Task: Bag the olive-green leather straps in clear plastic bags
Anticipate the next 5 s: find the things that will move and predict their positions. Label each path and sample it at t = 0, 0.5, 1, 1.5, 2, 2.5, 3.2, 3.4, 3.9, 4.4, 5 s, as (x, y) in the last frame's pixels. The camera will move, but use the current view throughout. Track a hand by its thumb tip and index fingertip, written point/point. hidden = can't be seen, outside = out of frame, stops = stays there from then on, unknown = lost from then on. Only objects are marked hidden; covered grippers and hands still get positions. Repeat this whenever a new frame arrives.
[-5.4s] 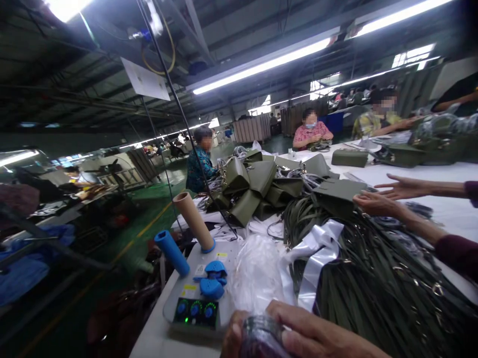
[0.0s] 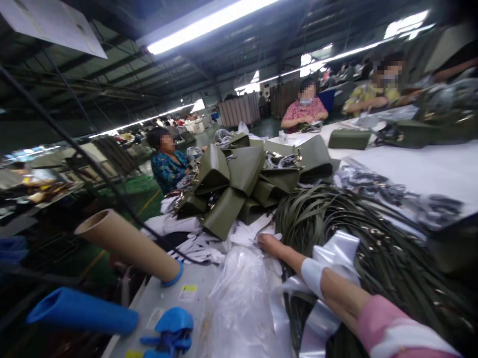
white paper strip: hidden hidden (274, 357) outside outside outside outside outside outside outside outside

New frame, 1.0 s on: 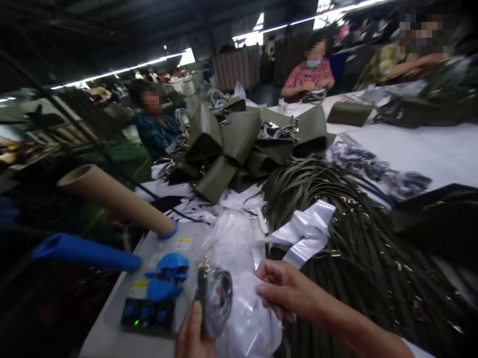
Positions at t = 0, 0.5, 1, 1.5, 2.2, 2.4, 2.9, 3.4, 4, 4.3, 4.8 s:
coiled olive strap in clear plastic: hidden (216, 356) outside (228, 355) outside outside outside outside outside outside outside
white paper strip: (255, 282) (238, 350) outside outside (222, 350) (222, 354) (230, 339) (229, 341) (231, 347) (229, 339) (224, 347)
right hand: (254, 286)/(260, 288) (229, 352)/(237, 355) outside outside outside outside (233, 345)/outside outside outside (234, 346)/(237, 357) (232, 352)/(226, 346)

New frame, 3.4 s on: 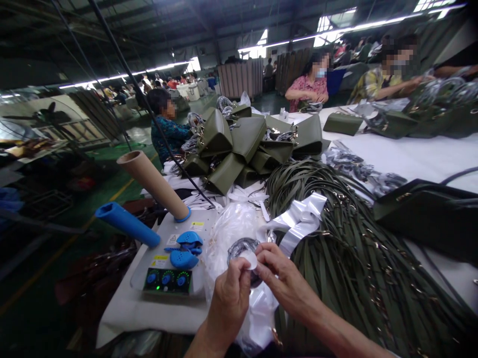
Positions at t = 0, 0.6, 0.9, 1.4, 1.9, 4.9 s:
coiled olive strap in clear plastic: (244, 260) (245, 264) (245, 263) (241, 264) (252, 280) outside
left hand: (246, 272)/(251, 269) (245, 273)/(248, 265) (246, 277)/(250, 269) (243, 279)/(249, 273) (253, 292)/(260, 293) (274, 274)/(274, 263)
right hand: (256, 264)/(258, 277) (254, 268)/(259, 280) (253, 263)/(254, 272) (252, 266)/(246, 265) (254, 277)/(252, 279) (333, 224)/(333, 225)

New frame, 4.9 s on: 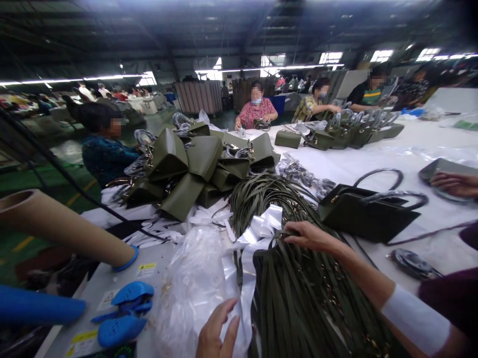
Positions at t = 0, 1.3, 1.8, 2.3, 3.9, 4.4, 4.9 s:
olive-green leather strap with clasps: (278, 241) (209, 256) (243, 300) (304, 236) (227, 278) (230, 330) outside
right hand: (287, 240)/(288, 241) (308, 104)/(299, 122) (299, 182)/(291, 189) (304, 220)/(288, 215) (196, 328)/(209, 322) (211, 340)/(204, 352) outside

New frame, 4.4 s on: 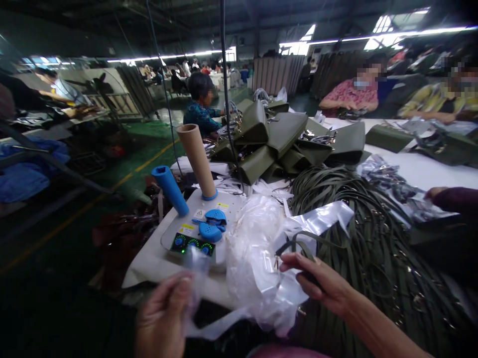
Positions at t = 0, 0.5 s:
olive-green leather strap with clasps: (308, 261) (283, 264)
long clear plastic sleeve: (225, 292) (256, 309)
right hand: (292, 258)/(280, 264) (270, 283)/(265, 285)

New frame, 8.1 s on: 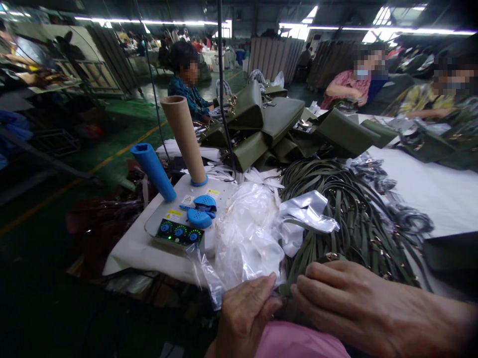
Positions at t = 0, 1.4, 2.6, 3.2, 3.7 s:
olive-green leather strap with clasps: (284, 296) (272, 290) (258, 309) (254, 286) (239, 289)
long clear plastic sleeve: (211, 280) (266, 297) (256, 312) (253, 290) (239, 287)
right hand: (323, 322)/(304, 313) (279, 296)/(282, 298) (279, 314)/(277, 319) (257, 296)/(255, 298) (236, 292)/(250, 293)

